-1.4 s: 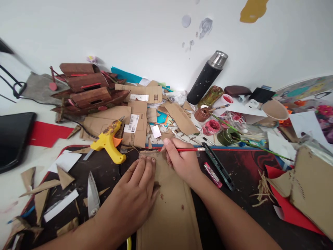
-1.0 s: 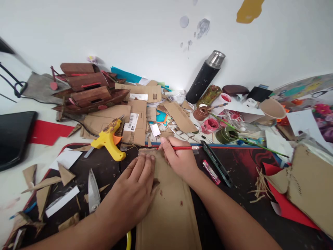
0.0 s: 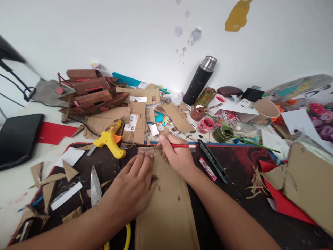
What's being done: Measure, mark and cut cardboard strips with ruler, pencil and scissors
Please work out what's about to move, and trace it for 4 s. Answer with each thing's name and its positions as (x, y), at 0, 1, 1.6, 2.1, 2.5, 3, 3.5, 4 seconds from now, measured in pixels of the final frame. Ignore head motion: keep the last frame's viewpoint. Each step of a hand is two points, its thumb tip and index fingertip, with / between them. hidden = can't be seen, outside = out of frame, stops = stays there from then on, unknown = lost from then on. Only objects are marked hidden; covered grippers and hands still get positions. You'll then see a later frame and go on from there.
left hand: (154, 176)/(152, 156) (154, 176)/(154, 158) (151, 177)/(155, 165) (150, 179)/(153, 169) (148, 180)/(152, 171) stops
right hand: (159, 136)/(160, 148) (167, 133)/(164, 147) (161, 139)/(159, 151) (160, 138)/(160, 150) stops

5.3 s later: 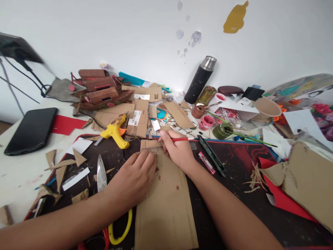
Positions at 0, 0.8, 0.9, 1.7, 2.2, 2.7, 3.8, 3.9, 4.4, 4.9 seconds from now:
red pencil: (175, 140) (176, 139) (176, 139) (188, 135) (190, 133) (191, 133) (188, 133) stops
left hand: (150, 169)/(153, 163) (150, 169)/(153, 162) (150, 169)/(153, 161) (148, 171)/(156, 158) (153, 170)/(154, 155) (155, 170)/(154, 152) (155, 170)/(153, 152) (155, 170)/(153, 152) (155, 170)/(154, 154) (157, 172)/(154, 154)
right hand: (160, 130)/(159, 143) (160, 131)/(160, 143) (161, 130)/(160, 142) (175, 123)/(171, 137) (175, 121)/(173, 135) (175, 122)/(172, 136) (173, 121)/(171, 135) stops

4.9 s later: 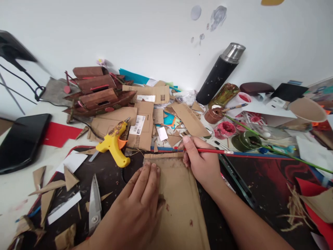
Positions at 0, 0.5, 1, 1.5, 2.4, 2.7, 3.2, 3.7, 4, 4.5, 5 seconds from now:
red pencil: (204, 151) (203, 151) (203, 152) (201, 153) (201, 153) (201, 153) (201, 153) (200, 152) (201, 152) (204, 158) (195, 162)
right hand: (183, 136)/(180, 151) (182, 137)/(180, 154) (182, 138)/(182, 156) (181, 138)/(179, 154) (181, 139)/(177, 154) (181, 140)/(178, 154) (182, 140)/(178, 154) (182, 140)/(179, 154) (181, 138)/(178, 154) (181, 143)/(178, 160) (175, 149)/(173, 167)

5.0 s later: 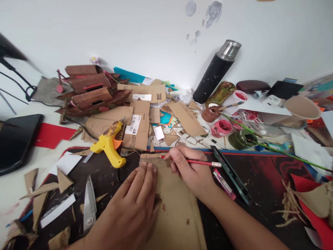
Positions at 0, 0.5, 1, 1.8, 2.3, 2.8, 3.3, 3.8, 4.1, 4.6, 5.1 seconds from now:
red pencil: (190, 161) (189, 161) (187, 162) (196, 159) (196, 159) (197, 159) (197, 160) (199, 157) (203, 155) stops
left hand: (161, 202)/(159, 172) (160, 202)/(158, 171) (160, 201)/(159, 172) (161, 201)/(158, 172) (160, 201)/(158, 173) (160, 201)/(158, 172) (160, 200)/(158, 172) (162, 201)/(158, 173) (161, 201)/(158, 173) (160, 200)/(157, 173) (155, 197)/(157, 171)
right hand: (170, 148)/(169, 166) (168, 149)/(167, 164) (166, 152)/(164, 166) (176, 145)/(173, 163) (176, 145)/(175, 163) (178, 144)/(177, 163) (176, 145)/(175, 163) (181, 142)/(177, 160) (184, 139)/(179, 157) stops

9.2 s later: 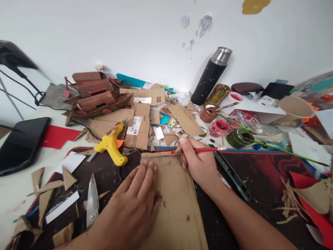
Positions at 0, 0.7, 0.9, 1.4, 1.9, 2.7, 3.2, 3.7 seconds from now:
red pencil: (199, 150) (198, 151) (198, 151) (198, 151) (198, 151) (193, 160) (187, 160) (188, 160)
right hand: (180, 137)/(177, 153) (179, 138)/(177, 155) (180, 138)/(177, 155) (179, 138)/(176, 155) (179, 138)/(176, 155) (173, 146)/(170, 164) (166, 149)/(166, 164) (168, 149)/(169, 166)

